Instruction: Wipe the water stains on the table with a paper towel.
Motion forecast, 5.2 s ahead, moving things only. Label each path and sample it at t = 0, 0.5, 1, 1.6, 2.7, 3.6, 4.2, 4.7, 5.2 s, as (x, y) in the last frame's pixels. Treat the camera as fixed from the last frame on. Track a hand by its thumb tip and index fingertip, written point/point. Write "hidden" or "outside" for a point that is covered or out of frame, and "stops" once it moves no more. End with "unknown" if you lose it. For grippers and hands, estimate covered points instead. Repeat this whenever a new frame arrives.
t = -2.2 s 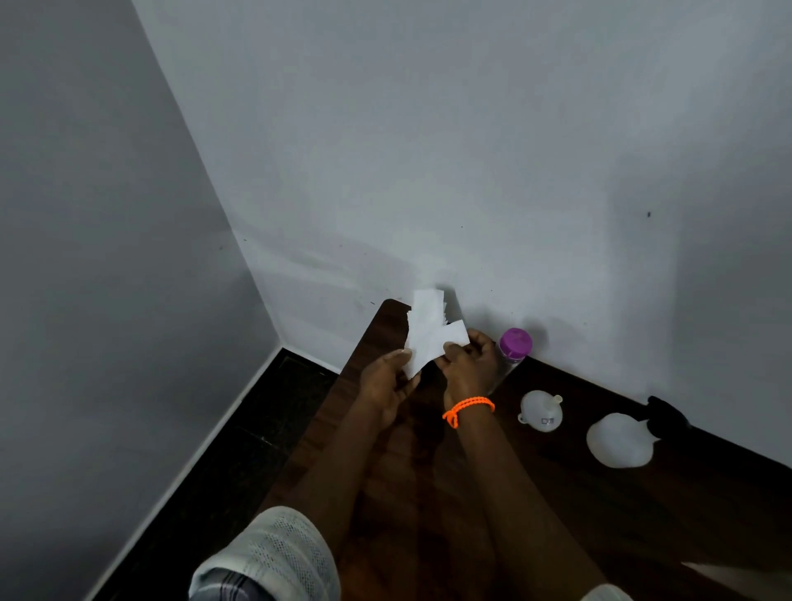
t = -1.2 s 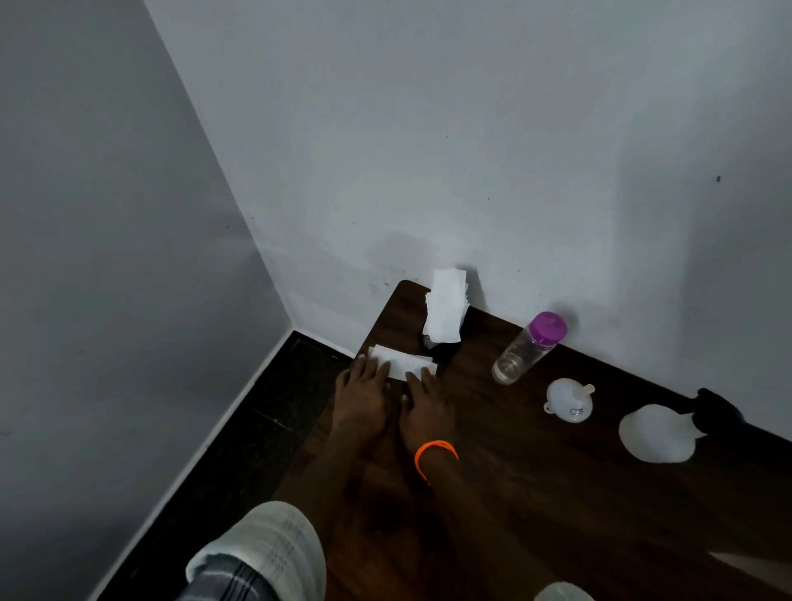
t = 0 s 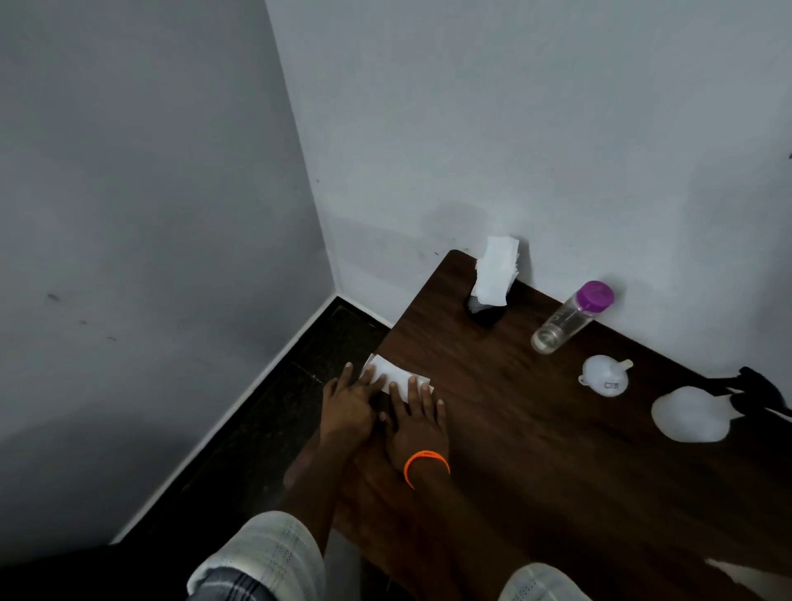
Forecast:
folded white paper towel: (398, 377) (351, 438) (342, 502) (419, 439) (547, 375) (454, 501) (535, 547) (595, 445) (648, 439)
left hand: (382, 415)/(385, 377) (336, 492)/(339, 446) (330, 561)/(333, 527) (412, 487)/(405, 454) (529, 397)/(537, 370) (432, 561)/(431, 524) outside/(521, 538) (590, 470)/(585, 431) (635, 465)/(638, 430)
right hand: (383, 415)/(393, 389) (342, 493)/(349, 457) (341, 563)/(342, 517) (413, 488)/(416, 453) (537, 406)/(549, 381) (442, 564)/(451, 518) outside/(537, 561) (586, 476)/(597, 447) (640, 468)/(652, 443)

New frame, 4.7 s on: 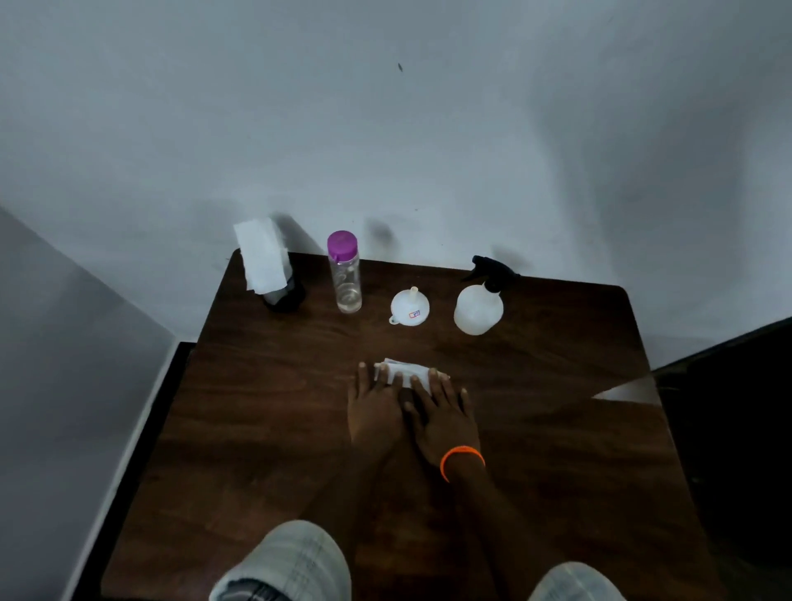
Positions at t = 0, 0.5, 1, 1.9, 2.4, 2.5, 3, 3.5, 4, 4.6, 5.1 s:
folded white paper towel: (411, 374) (451, 346) (446, 436) (499, 563) (519, 445) (517, 422) (536, 352) (578, 389) (570, 479) (604, 570) (633, 496)
left hand: (409, 399)/(400, 366) (446, 373)/(443, 342) (422, 477)/(430, 438) outside/(478, 597) (506, 475)/(506, 438) (504, 451)/(507, 416) (529, 377)/(527, 346) (564, 416)/(563, 384) (565, 526)/(547, 486) outside (630, 555)/(617, 533)
right hand: (412, 405)/(417, 374) (452, 374)/(458, 348) (447, 480)/(450, 442) outside/(510, 571) (531, 481)/(527, 443) (528, 454)/(526, 421) (542, 376)/(542, 353) (583, 423)/(584, 394) (577, 525)/(574, 484) outside/(618, 580) (653, 539)/(642, 502)

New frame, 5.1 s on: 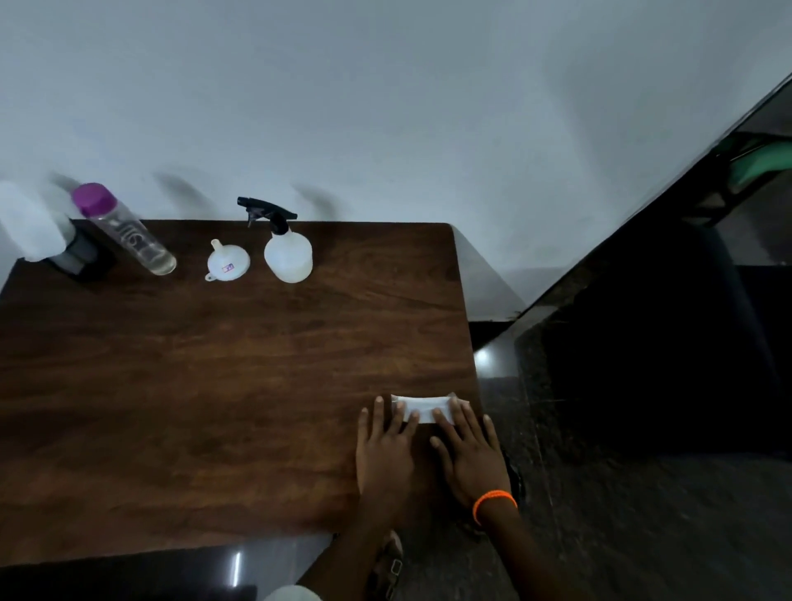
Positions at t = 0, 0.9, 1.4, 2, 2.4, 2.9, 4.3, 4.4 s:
folded white paper towel: (426, 409) (427, 276) (446, 352) (453, 480) (405, 508) (268, 521) outside (25, 441)
left hand: (408, 458)/(413, 443) (416, 293)/(418, 275) (429, 376)/(436, 347) (421, 533)/(430, 497) (378, 565)/(383, 517) outside/(246, 564) outside outside/(20, 460)
right hand: (437, 442)/(438, 413) (433, 301)/(439, 280) (448, 387)/(458, 360) (450, 527)/(459, 492) (399, 563)/(416, 520) (264, 590)/(282, 536) (10, 488)/(24, 445) (46, 475)/(55, 434)

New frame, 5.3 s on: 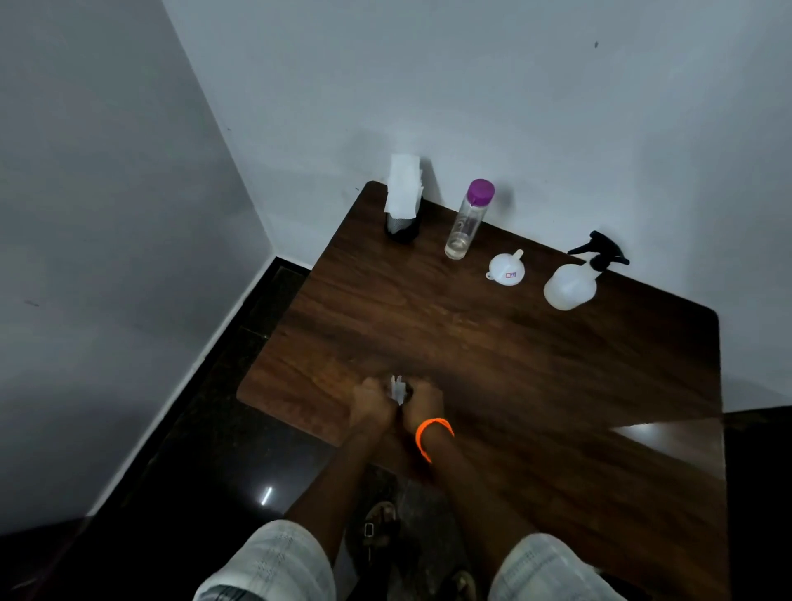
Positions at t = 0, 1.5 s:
folded white paper towel: (398, 389) outside
left hand: (402, 387)/(396, 391) (770, 598)/outside
right hand: (395, 388)/(395, 389) (773, 599)/(784, 596)

